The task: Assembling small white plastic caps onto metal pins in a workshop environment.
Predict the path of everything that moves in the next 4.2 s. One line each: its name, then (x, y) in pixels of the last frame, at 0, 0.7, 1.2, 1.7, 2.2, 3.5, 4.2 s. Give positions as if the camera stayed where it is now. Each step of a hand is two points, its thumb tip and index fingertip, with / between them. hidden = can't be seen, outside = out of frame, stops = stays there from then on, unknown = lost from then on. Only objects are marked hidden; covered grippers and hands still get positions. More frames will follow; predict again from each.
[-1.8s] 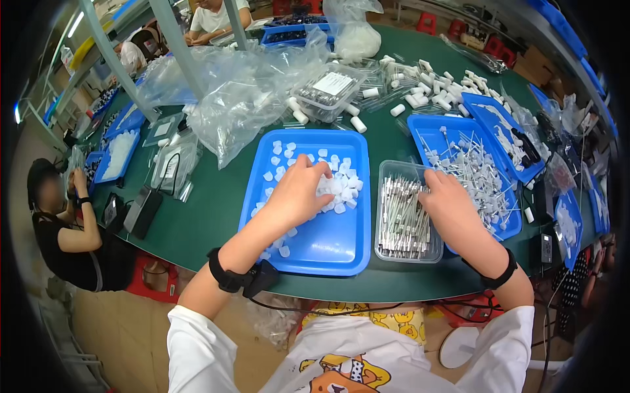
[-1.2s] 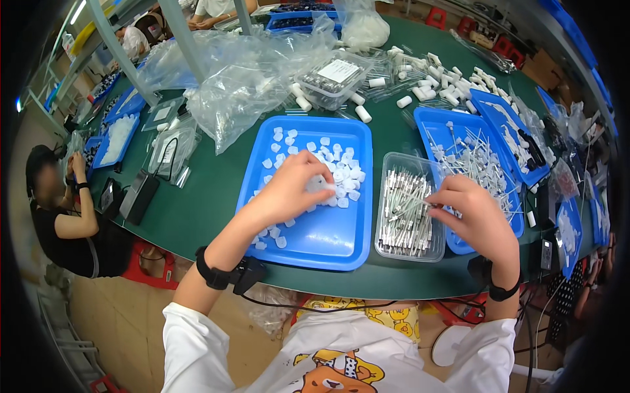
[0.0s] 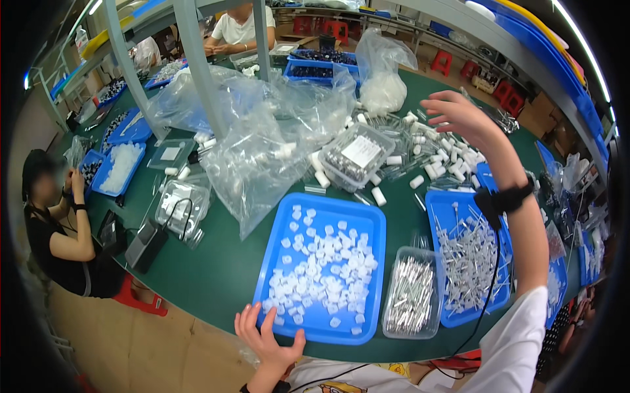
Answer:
clear plastic bag of white caps: (382, 79) (389, 80) (416, 79) (456, 130) (487, 211) (475, 296) (430, 268)
left hand: (300, 329)/(273, 311) (297, 327)/(271, 308) (299, 327)/(276, 310) (298, 323)/(277, 307) (329, 333)/(315, 307) outside/(444, 349) (405, 347)/(409, 300)
right hand: (426, 103)/(432, 100) (390, 66)/(394, 59) (438, 38)/(447, 32) (538, 95)/(524, 76) (600, 167)/(591, 141) (552, 232)/(527, 209) (543, 242)/(516, 222)

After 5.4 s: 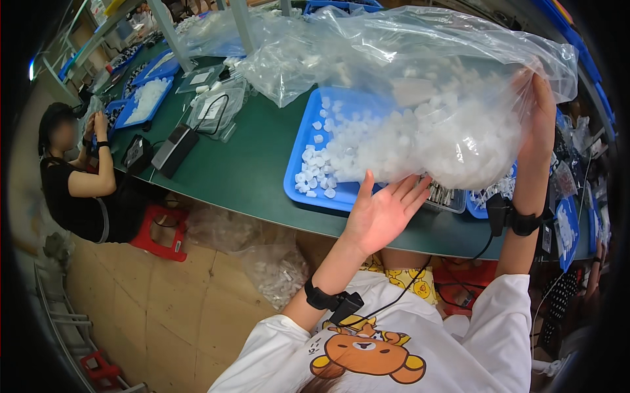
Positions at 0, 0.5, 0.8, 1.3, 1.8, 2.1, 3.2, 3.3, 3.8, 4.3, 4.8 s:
clear plastic bag of white caps: (443, 108) (444, 96) (453, 102) (476, 109) (495, 125) (502, 137) (502, 123) (498, 114) (488, 92) (500, 66) (472, 52)
left hand: (365, 169)/(414, 168) (381, 136)/(399, 129) (395, 135)/(409, 127) (405, 121)/(419, 112) (382, 119)/(409, 117) (398, 119)/(408, 116) (385, 36)/(408, 31) (386, 26)/(405, 18) outside outside outside
right hand: (537, 75)/(522, 60) (535, 69)/(525, 62) (547, 78)/(538, 70) (565, 97)/(558, 88) (581, 130)/(577, 121) (581, 157)/(578, 148) (568, 144)/(565, 137) (562, 139)/(558, 132) (545, 124)/(542, 117) (529, 100)/(526, 92) (479, 63)/(503, 39)

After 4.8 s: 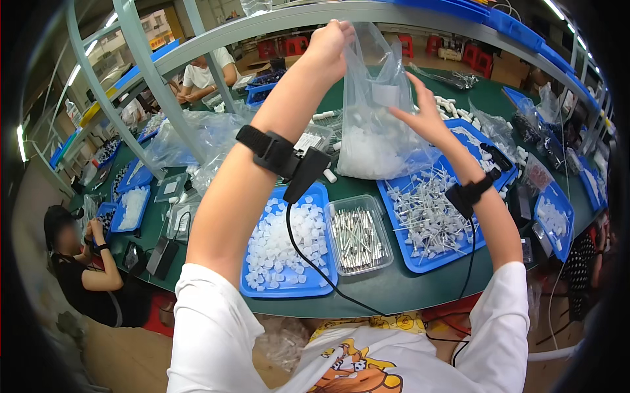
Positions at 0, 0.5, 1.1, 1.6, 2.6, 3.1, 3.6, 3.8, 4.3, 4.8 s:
clear plastic bag of white caps: (377, 113) (376, 123) (380, 105) (342, 73) (333, 82) (333, 82) (333, 82) (333, 82) hidden hidden
left hand: (335, 22)/(349, 25) (435, 117)/(424, 88) (231, 279)/(221, 273) (229, 275)/(221, 272) (244, 276)/(239, 273) (246, 280)/(237, 274) (241, 283)/(233, 279) (238, 278)/(233, 272) (237, 276)/(231, 269) (313, 275)/(313, 268)
right hand: (392, 116)/(413, 74) (383, 140)/(378, 113) (386, 60)/(380, 64) (351, 51)/(349, 53) (375, 363)/(382, 345) (394, 304)/(411, 298) (394, 308)/(411, 305) (394, 304)/(412, 301) (371, 248)/(377, 245) (373, 249)/(372, 241)

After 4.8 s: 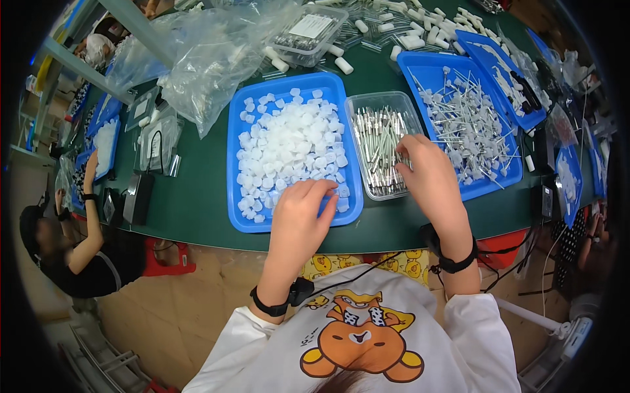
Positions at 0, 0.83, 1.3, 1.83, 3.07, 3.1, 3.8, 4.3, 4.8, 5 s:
metal pin with pale stem: hidden (453, 193) (482, 233) (464, 287) (454, 278) (454, 279) (454, 284) (449, 285) (444, 286) (445, 268)
small white plastic cap: hidden (336, 188) (383, 237) (403, 260) (395, 260) (395, 260) (396, 259) (395, 260) (398, 259) (395, 251)
left hand: (331, 199)/(331, 189) (333, 191)/(334, 180) (377, 255)/(384, 221) (387, 275)/(402, 238) (385, 263)/(397, 247) (385, 263)/(397, 247) (389, 267)/(392, 246) (387, 277)/(396, 245) (400, 267)/(396, 251) (391, 266)/(394, 243)
right hand: (409, 165)/(409, 155) (443, 203)/(446, 187) (472, 237)/(479, 227) (436, 298)/(450, 284) (421, 293)/(434, 269) (421, 293)/(434, 269) (421, 288)/(440, 270) (408, 286)/(432, 273) (407, 283)/(418, 270) (410, 266)/(417, 251)

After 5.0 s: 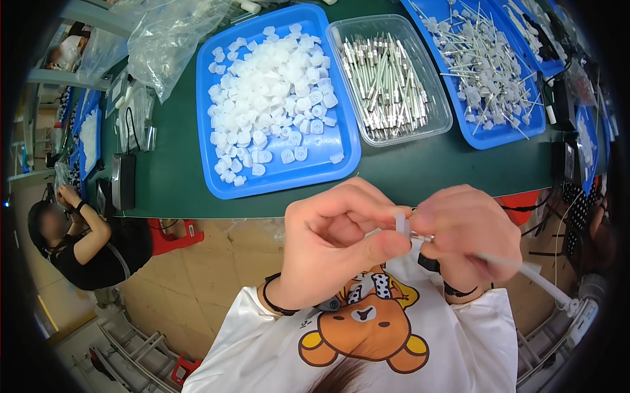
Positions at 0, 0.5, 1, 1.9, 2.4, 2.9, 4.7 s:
metal pin with pale stem: (471, 254) (453, 186) (458, 201) hidden hidden hidden hidden
small white plastic cap: (402, 226) (419, 224) (412, 235) hidden hidden hidden hidden
metal pin with pale stem: hidden hidden hidden hidden hidden (405, 97) (472, 317)
small white plastic cap: hidden hidden hidden hidden hidden (313, 116) (398, 268)
left hand: (395, 247)/(400, 214) (404, 237)/(405, 202) (396, 240)/(398, 213) (319, 153)/(313, 127) (325, 129)/(318, 115) (317, 128)/(307, 123) (379, 291)/(402, 236)
right hand: (423, 247)/(432, 229) (450, 202)/(436, 184) (443, 217)/(443, 195) (500, 99)/(510, 89) (392, 98)/(400, 95) (413, 102)/(416, 88) (432, 296)/(467, 303)

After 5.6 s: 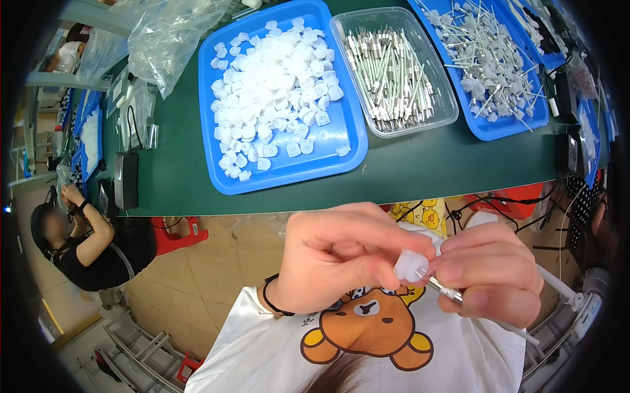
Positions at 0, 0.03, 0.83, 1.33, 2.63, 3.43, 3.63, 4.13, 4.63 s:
metal pin with pale stem: (480, 310) (482, 313) (480, 320) (465, 319) (448, 195) (445, 197) (440, 200) (449, 208) (451, 206)
small white plastic cap: (411, 266) (413, 269) (415, 279) (419, 282) (428, 229) (422, 233) (424, 238) (424, 247) (428, 251)
left hand: (395, 286)/(411, 243) (394, 287)/(410, 244) (395, 302)/(413, 252) (403, 301)/(416, 256) (396, 228)/(404, 225) (397, 231)/(408, 226) (402, 248)/(412, 235) (407, 261)/(411, 237) (413, 263)/(418, 241)
right hand: (428, 296)/(472, 303) (427, 296)/(471, 303) (421, 297)/(466, 304) (415, 301)/(460, 301) (449, 201)/(429, 199) (447, 205)/(428, 205) (449, 208)/(425, 211) (449, 224)/(428, 206) (451, 224)/(431, 209)

